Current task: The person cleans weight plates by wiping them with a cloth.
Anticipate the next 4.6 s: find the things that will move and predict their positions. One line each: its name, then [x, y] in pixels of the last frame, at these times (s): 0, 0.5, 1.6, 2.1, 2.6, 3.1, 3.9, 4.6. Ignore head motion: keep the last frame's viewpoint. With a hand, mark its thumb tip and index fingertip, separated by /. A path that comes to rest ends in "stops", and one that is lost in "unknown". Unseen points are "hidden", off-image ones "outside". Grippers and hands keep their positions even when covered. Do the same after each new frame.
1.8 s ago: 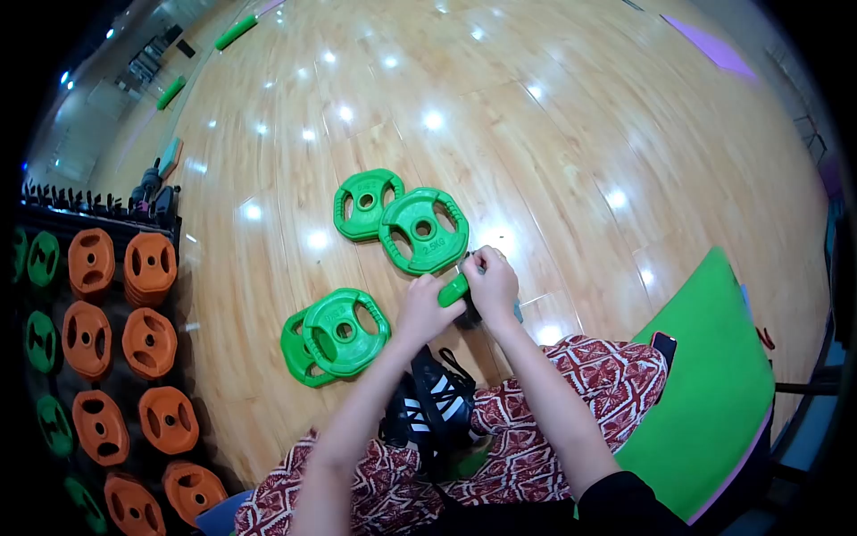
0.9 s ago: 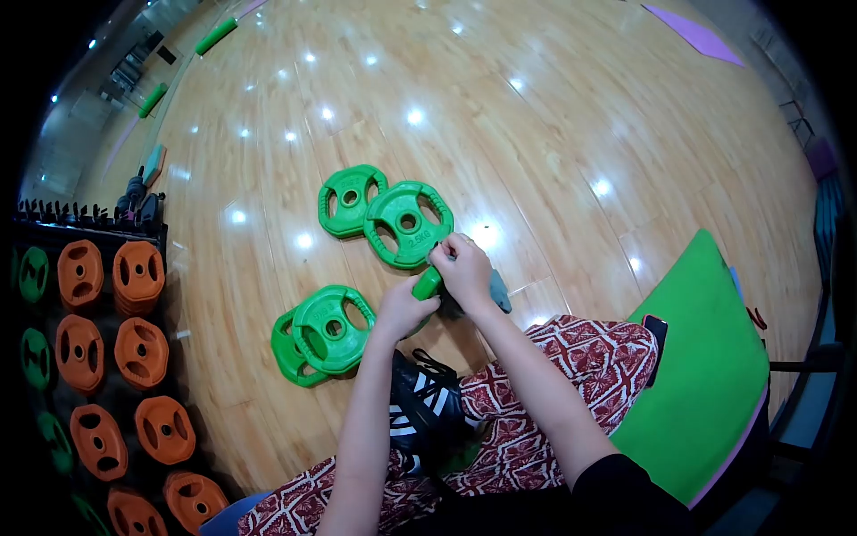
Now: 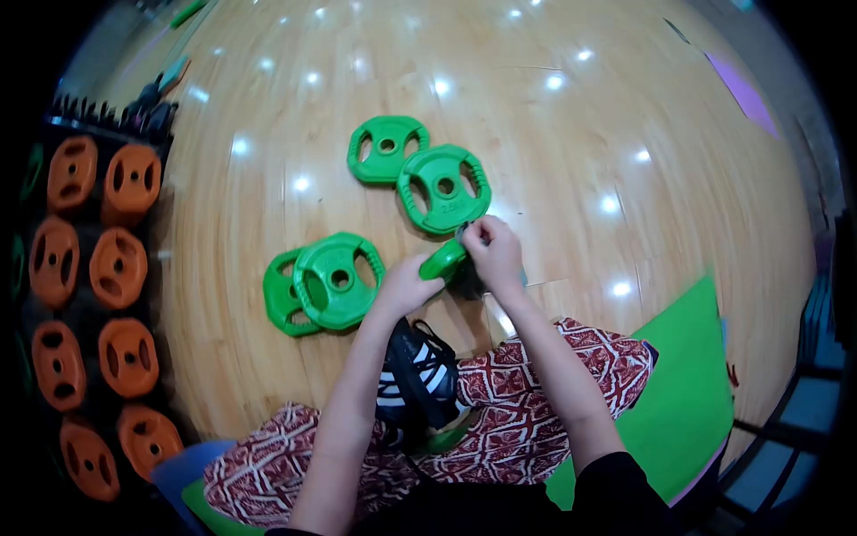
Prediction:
green weight plate: [445, 259] [452, 244] [446, 263] [433, 258] [437, 277] [445, 271] [435, 269] [432, 276]
grey cloth: [469, 279] [477, 272] [484, 288] [509, 272] [511, 273] [519, 284] [525, 281] [514, 286]
left hand: [441, 282]/[437, 267] [445, 271]/[440, 254] [444, 284]/[438, 269] [439, 273]/[437, 254] [449, 289]/[448, 267] [461, 283]/[458, 266] [421, 289]/[424, 278] [416, 301]/[420, 287]
right hand: [470, 230]/[477, 235] [473, 210]/[482, 219] [437, 235]/[447, 226] [437, 232]/[448, 234] [451, 251]/[458, 257] [457, 262]/[466, 266] [481, 230]/[486, 234] [467, 240]/[473, 243]

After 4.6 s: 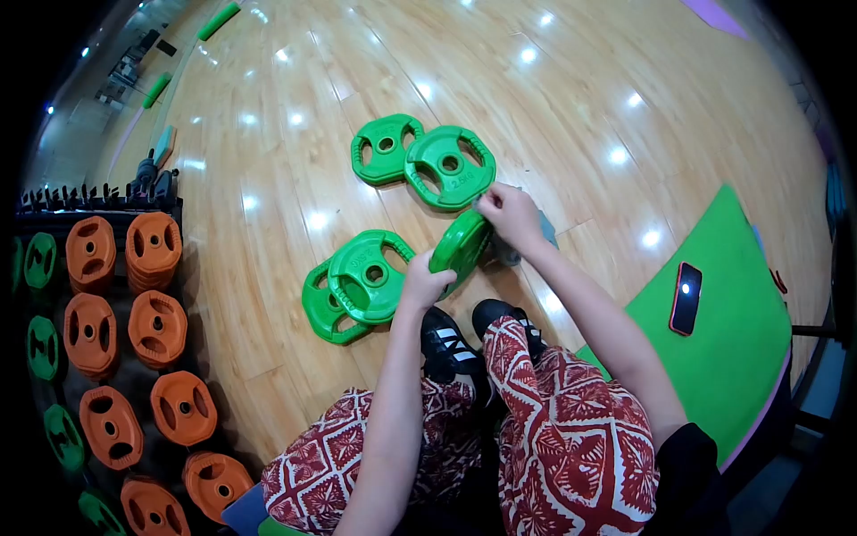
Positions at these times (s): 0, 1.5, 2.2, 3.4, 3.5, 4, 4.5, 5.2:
green weight plate: [461, 247] [458, 254] [467, 242] [493, 258] [493, 258] [483, 258] [489, 236] [482, 248]
grey cloth: [541, 233] [536, 224] [505, 243] [546, 221] [546, 216] [538, 222] [566, 190] [519, 161]
left hand: [452, 274]/[453, 260] [459, 274]/[457, 260] [464, 278]/[461, 262] [488, 272]/[483, 271] [482, 274]/[478, 273] [461, 256]/[464, 266] [464, 224]/[453, 239] [460, 257]/[444, 267]
right hand: [483, 201]/[490, 204] [470, 217]/[478, 219] [494, 202]/[503, 206] [495, 231]/[502, 231] [511, 228]/[521, 230] [495, 254]/[493, 243] [589, 146]/[591, 137] [555, 127]/[554, 110]

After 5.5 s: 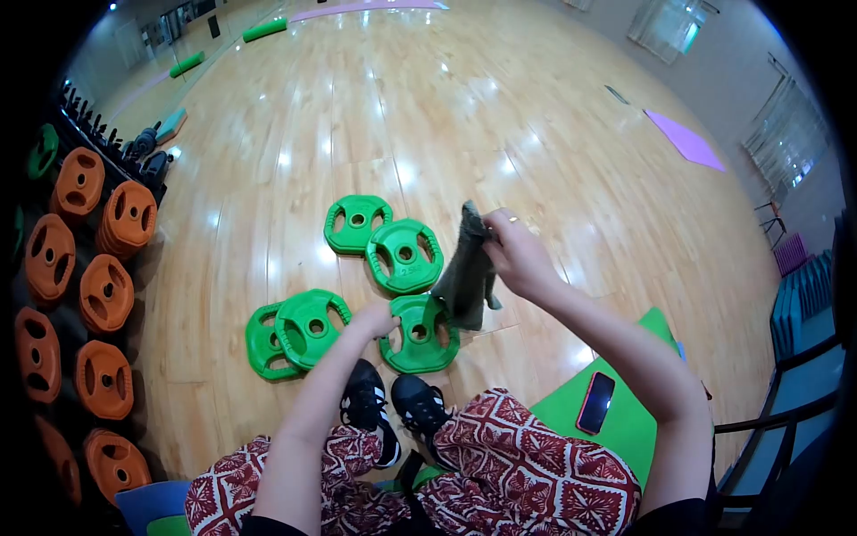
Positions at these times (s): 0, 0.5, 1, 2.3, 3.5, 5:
grey cloth: [467, 272] [432, 281] [432, 298] [447, 293] stops
left hand: [398, 322]/[386, 326] [344, 280]/[335, 280] [384, 330]/[372, 347] [380, 343]/[386, 335] [373, 318]/[372, 312] [412, 337]/[402, 329]
right hand: [489, 245]/[486, 224] [438, 245]/[439, 241] [416, 329]/[414, 318] [403, 318]/[409, 303] [399, 303]/[407, 302] [422, 337]/[423, 330]

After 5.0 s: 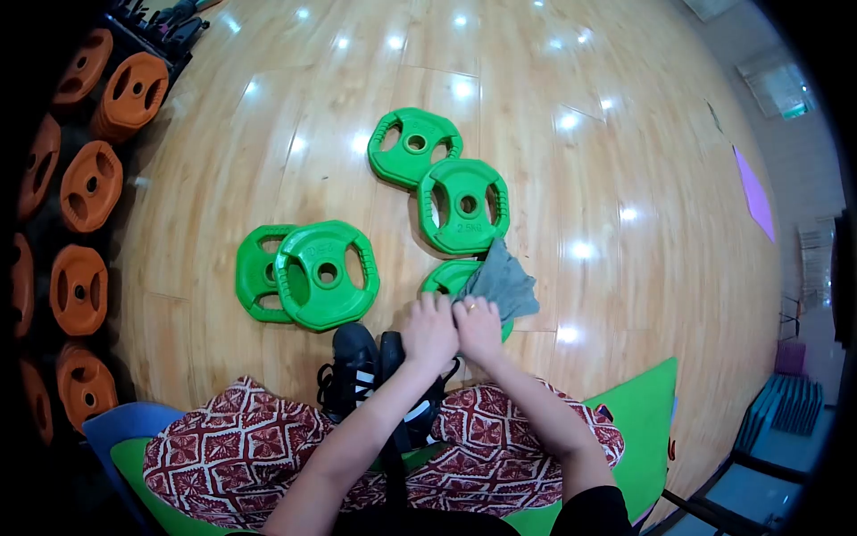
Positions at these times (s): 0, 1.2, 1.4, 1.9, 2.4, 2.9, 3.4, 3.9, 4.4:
grey cloth: [499, 285] [505, 288] [506, 286] [515, 275] [506, 295] [518, 279] [502, 285] [506, 288] [509, 287]
left hand: [445, 320]/[436, 306] [455, 324]/[453, 311] [465, 323]/[463, 299] [471, 275]/[469, 260] [458, 336]/[455, 319] [468, 285]/[472, 270] [464, 345]/[451, 333] [464, 346]/[452, 338] [461, 339]/[449, 336]
right hand: [456, 321]/[459, 313] [456, 298]/[465, 298] [463, 299]/[474, 300] [475, 257]/[482, 260] [460, 316]/[469, 316] [476, 263]/[485, 269] [501, 256]/[508, 266] [509, 266]/[514, 272] [443, 275]/[455, 279]

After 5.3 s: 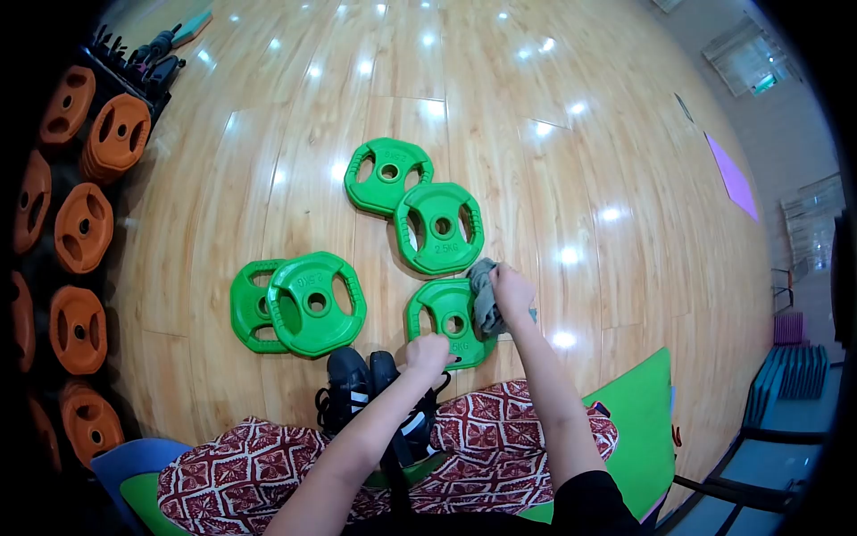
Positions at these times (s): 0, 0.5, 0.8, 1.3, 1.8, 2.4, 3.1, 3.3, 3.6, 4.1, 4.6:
green weight plate: [451, 324] [451, 324] [451, 324] [467, 325] [469, 313] [470, 290] stops
grey cloth: [486, 299] [492, 300] [530, 300] [533, 306] [533, 302] [521, 306] [530, 306] [521, 311] [533, 308] [526, 309] [521, 312]
left hand: [455, 361]/[437, 351] [454, 359]/[439, 345] [455, 360]/[436, 348] [436, 374]/[432, 341] [437, 359]/[435, 338] [438, 338]/[443, 320] [433, 336]/[442, 318] [437, 339]/[443, 317] stops
right hand: [492, 271]/[498, 277] [425, 303]/[440, 297] [501, 288]/[508, 293] [481, 301]/[500, 301] [477, 291]/[495, 279] [458, 325]/[470, 326] [497, 306]/[498, 313] [459, 326]/[463, 333] [490, 302]/[492, 310] [478, 317]/[482, 321] [461, 341]/[468, 343]

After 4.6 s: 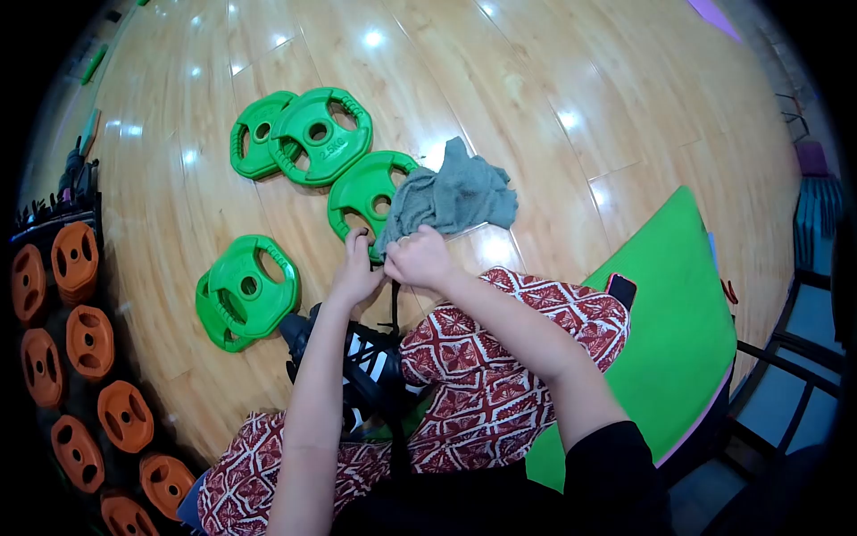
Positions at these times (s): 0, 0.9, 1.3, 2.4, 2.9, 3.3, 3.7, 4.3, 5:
grey cloth: [453, 197] [454, 197] [457, 195] [448, 196] [455, 193] [456, 195] [473, 182] [473, 181] [481, 176]
left hand: [381, 267]/[369, 240] [383, 265]/[370, 234] [392, 265]/[390, 245] [383, 274]/[368, 237] stops
right hand: [391, 259]/[403, 258] [374, 244]/[385, 246] [362, 234]/[371, 242] [392, 243]/[401, 244] [399, 252]/[405, 252] [393, 263]/[400, 265] [432, 220]/[439, 227] [423, 216]/[430, 224] [445, 196]/[450, 207]

